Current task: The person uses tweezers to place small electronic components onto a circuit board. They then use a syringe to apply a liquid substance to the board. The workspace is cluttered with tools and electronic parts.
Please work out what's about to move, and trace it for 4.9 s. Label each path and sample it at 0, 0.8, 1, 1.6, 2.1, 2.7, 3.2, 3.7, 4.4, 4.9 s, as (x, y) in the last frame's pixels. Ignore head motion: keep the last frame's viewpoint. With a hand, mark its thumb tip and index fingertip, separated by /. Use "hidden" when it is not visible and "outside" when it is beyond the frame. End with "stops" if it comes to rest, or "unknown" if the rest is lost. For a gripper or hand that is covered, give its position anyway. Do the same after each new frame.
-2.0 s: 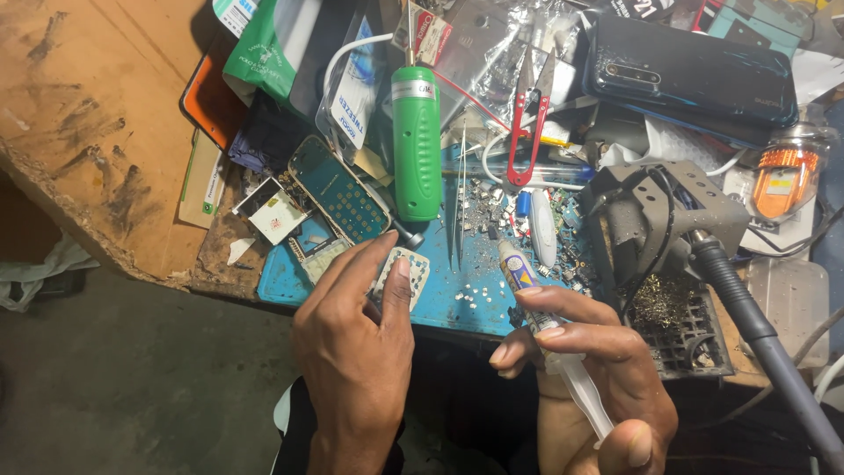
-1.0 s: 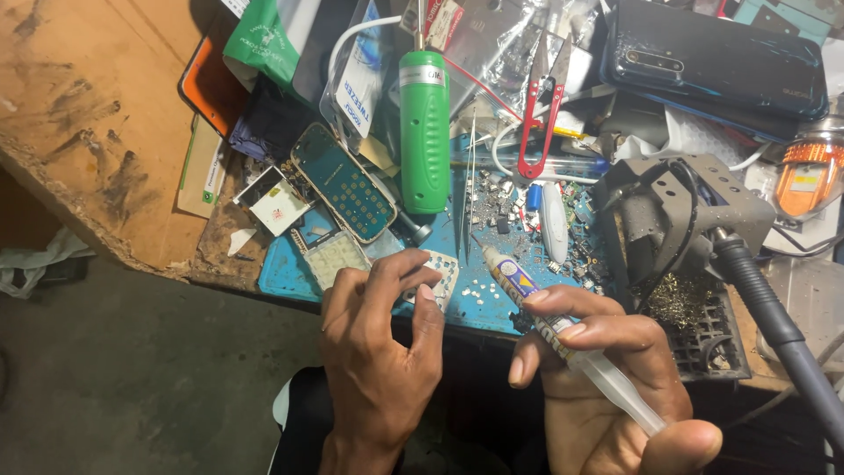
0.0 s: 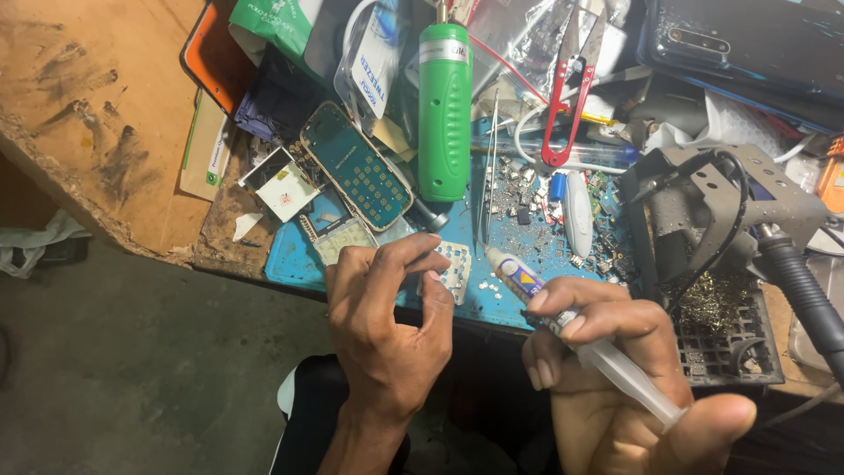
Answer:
flux paste syringe: (578, 334) (571, 329) (573, 328) (588, 320) (587, 317) (595, 317) (601, 316) (592, 322) (574, 327) (567, 329)
left hand: (436, 274)/(434, 238) (429, 273)/(430, 245) (428, 270)/(430, 246) (425, 273)/(427, 246) (468, 292)/(453, 275) (521, 315)/(482, 277) (388, 250)/(280, 208) (424, 263)/(410, 235) (441, 274)/(431, 239) (423, 269)/(424, 236)
right hand: (757, 401)/(573, 333) (736, 372)/(576, 343) (741, 368)/(580, 340) (768, 363)/(612, 354) (766, 358)/(624, 346) (778, 368)/(627, 352) (782, 372)/(628, 348) (768, 372)/(616, 346) (732, 366)/(582, 332) (726, 365)/(565, 339)

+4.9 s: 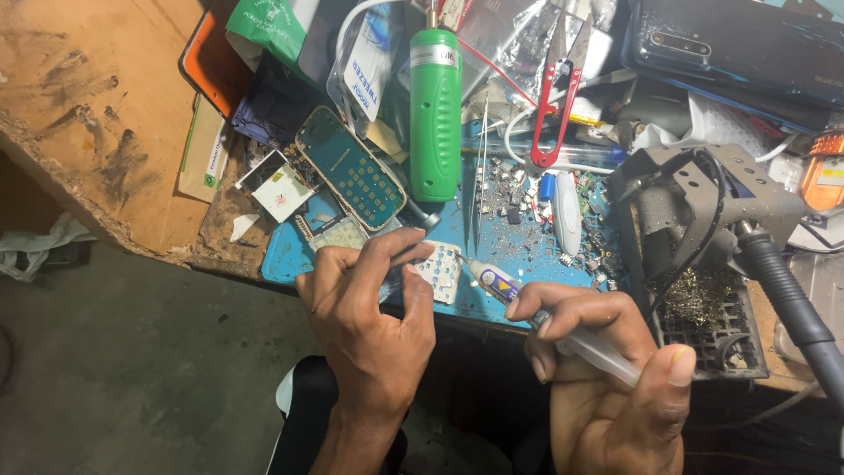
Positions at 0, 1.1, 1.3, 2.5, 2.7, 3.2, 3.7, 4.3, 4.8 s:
flux paste syringe: (555, 325) (575, 331) (557, 332) (565, 335) (552, 331) (551, 332) (569, 337) (559, 327) (557, 339)
right hand: (707, 356)/(554, 335) (745, 387)/(579, 342) (721, 372)/(568, 344) (731, 380)/(571, 352) (705, 367)/(555, 350) (702, 367)/(555, 353) (743, 385)/(578, 353) (716, 375)/(563, 341) (712, 369)/(560, 357)

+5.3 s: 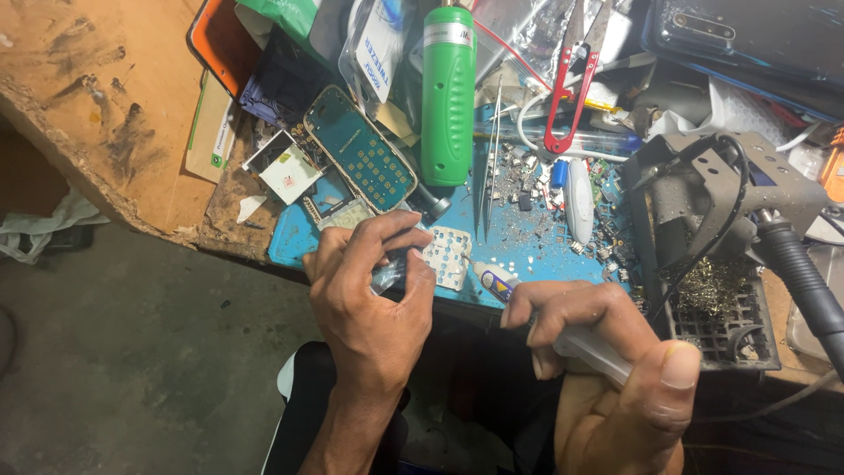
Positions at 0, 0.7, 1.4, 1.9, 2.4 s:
flux paste syringe: (553, 326) (578, 323) (572, 325) (570, 324) (559, 324)
right hand: (708, 354)/(543, 339) (767, 357)/(582, 342) (755, 350)/(575, 343) (742, 354)/(569, 344) (733, 354)/(564, 346)

